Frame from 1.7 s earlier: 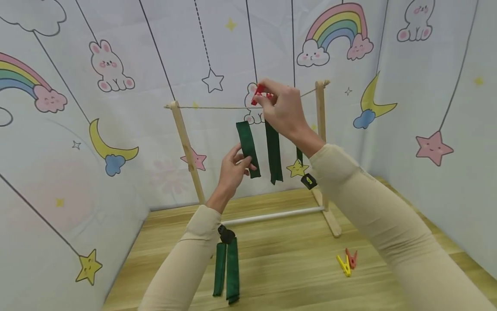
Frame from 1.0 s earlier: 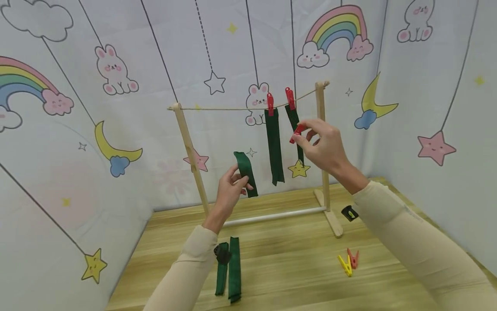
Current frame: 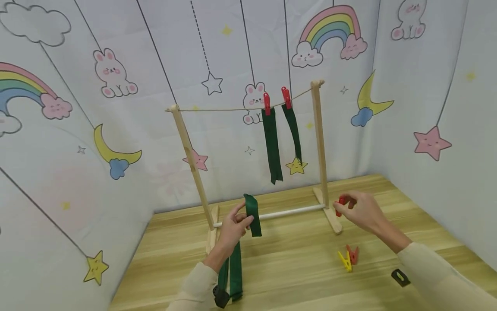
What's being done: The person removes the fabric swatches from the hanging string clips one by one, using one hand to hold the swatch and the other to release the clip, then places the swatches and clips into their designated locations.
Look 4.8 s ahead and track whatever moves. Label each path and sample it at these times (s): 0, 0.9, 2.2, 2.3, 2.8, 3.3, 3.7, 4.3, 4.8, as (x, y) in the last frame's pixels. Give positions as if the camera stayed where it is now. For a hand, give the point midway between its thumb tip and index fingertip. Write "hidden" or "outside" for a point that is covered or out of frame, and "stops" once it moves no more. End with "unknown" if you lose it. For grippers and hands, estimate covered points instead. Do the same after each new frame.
green fabric strip: (253, 214) (254, 244) (249, 255) (249, 255) (249, 259) stops
red clothespin: (340, 206) (360, 241) (364, 260) stops
left hand: (245, 207) (247, 232) (245, 252) (245, 250) (245, 254) (244, 257) (244, 257) (244, 257) (245, 252)
right hand: (329, 202) (349, 234) (354, 252) (354, 253) (354, 251) (354, 251) (354, 251) (354, 249) (357, 240)

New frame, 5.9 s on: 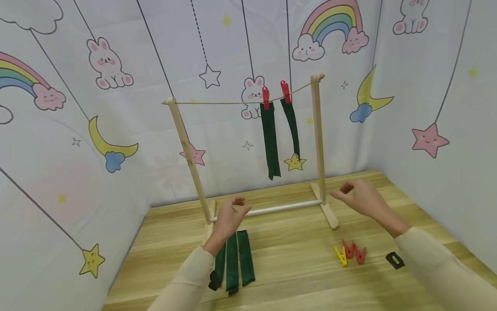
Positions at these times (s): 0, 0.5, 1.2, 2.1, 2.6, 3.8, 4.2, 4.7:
left hand: (245, 201) (247, 183) (249, 159) (258, 145) (260, 141) (268, 147) (265, 140) (265, 138)
right hand: (329, 193) (314, 170) (292, 140) (268, 104) (259, 95) stops

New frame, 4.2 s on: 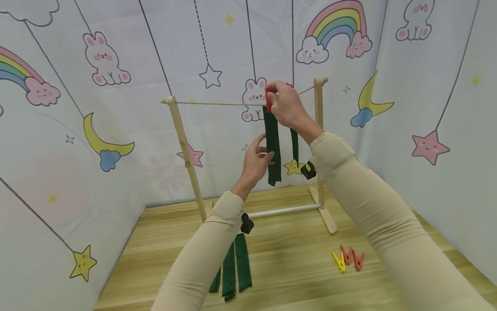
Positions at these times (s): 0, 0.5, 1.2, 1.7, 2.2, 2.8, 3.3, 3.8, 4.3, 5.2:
long green fabric strip: (273, 145) (272, 145) (274, 147) (273, 147) (270, 146) (266, 152) (260, 159) (257, 168) (258, 184) (260, 201)
red clothespin: (269, 101) (268, 101) (268, 99) (268, 97) (267, 94) (267, 92) (286, 97) (301, 115) (323, 145) (342, 168)
left hand: (266, 142) (266, 141) (266, 137) (265, 138) (262, 138) (257, 144) (251, 150) (250, 160) (249, 171) (250, 184)
right hand: (262, 95) (262, 94) (263, 92) (263, 90) (262, 87) (263, 85) (281, 92) (297, 112) (317, 141) (335, 162)

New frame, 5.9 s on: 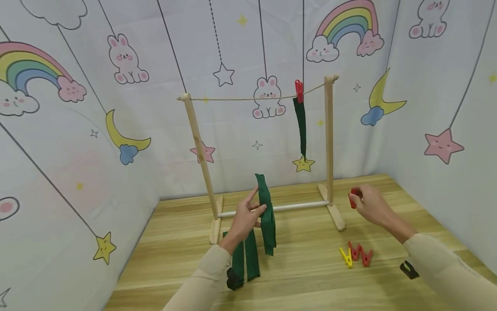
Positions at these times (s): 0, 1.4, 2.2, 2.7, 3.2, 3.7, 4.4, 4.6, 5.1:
long green fabric strip: (267, 214) (264, 254) (267, 261) stops
red clothespin: (354, 198) (370, 243) (373, 250) (382, 258) stops
left hand: (258, 194) (256, 230) (253, 241) (254, 243) (253, 244) (253, 243) (252, 235) (253, 226) (257, 195)
right hand: (344, 196) (362, 235) (365, 238) (378, 247) unknown

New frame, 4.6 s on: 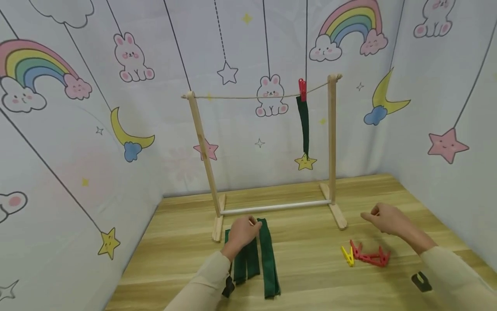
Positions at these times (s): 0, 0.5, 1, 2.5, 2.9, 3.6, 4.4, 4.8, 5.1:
left hand: (255, 224) (259, 193) (265, 169) (289, 135) (294, 125) (308, 122) (303, 125) (303, 125) (301, 129)
right hand: (360, 217) (347, 182) (332, 145) (300, 87) (298, 85) (295, 83) (295, 86) (295, 85) (293, 79)

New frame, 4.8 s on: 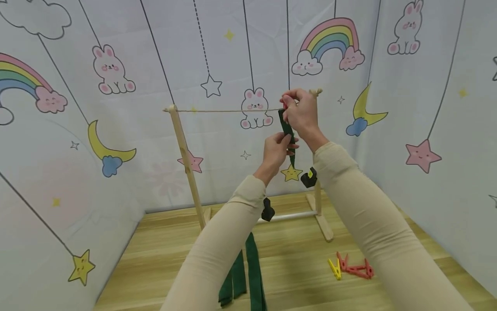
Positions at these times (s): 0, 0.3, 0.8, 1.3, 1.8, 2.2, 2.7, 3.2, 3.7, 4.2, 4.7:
green fabric strip: (289, 136) (287, 141) (279, 148) (271, 151) (260, 157) (255, 165) (251, 174) (253, 184) (254, 198) (256, 206) (256, 212)
red clothespin: (285, 102) (283, 101) (285, 92) (290, 92) (309, 105) (317, 125) (326, 149) (342, 172) (351, 190) (353, 197) (358, 206)
left hand: (286, 136) (285, 141) (278, 148) (270, 152) (260, 157) (255, 165) (251, 174) (252, 183) (253, 194) (254, 203) (253, 207)
right hand: (278, 98) (276, 92) (279, 82) (285, 82) (304, 97) (311, 117) (319, 142) (333, 165) (341, 183) (344, 190) (348, 198)

